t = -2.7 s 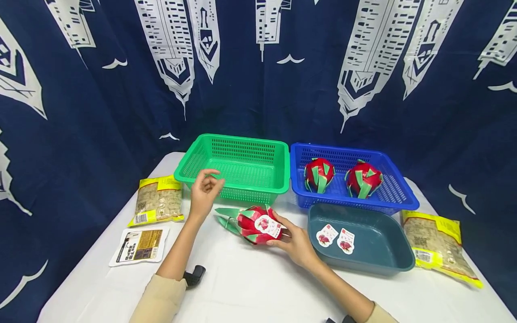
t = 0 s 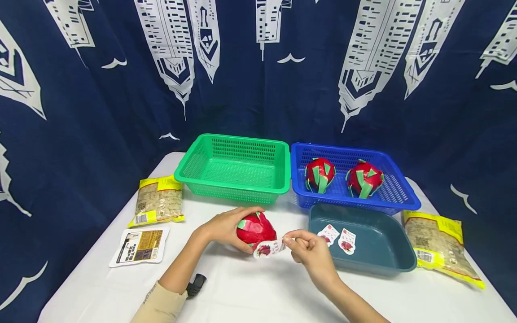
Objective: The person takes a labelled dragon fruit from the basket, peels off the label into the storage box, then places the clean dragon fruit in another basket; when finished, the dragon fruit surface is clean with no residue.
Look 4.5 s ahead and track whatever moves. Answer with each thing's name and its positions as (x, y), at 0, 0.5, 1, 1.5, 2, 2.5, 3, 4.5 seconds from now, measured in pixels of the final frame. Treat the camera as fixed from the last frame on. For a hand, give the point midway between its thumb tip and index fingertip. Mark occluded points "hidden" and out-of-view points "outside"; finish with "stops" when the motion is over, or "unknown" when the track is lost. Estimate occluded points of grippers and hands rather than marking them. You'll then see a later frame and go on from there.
red dragon fruit with green leaves: (254, 231) (257, 232) (257, 232) (257, 231) (256, 231) (254, 229) (270, 222) hidden
white and red fruit label sticker: (269, 249) (363, 241) stops
left hand: (264, 231) (264, 231) (264, 230) (264, 230) (264, 230) (258, 229) (275, 220) unknown
right hand: (293, 238) (376, 229) (372, 234) (366, 242) (367, 245) (380, 222) (409, 192) unknown

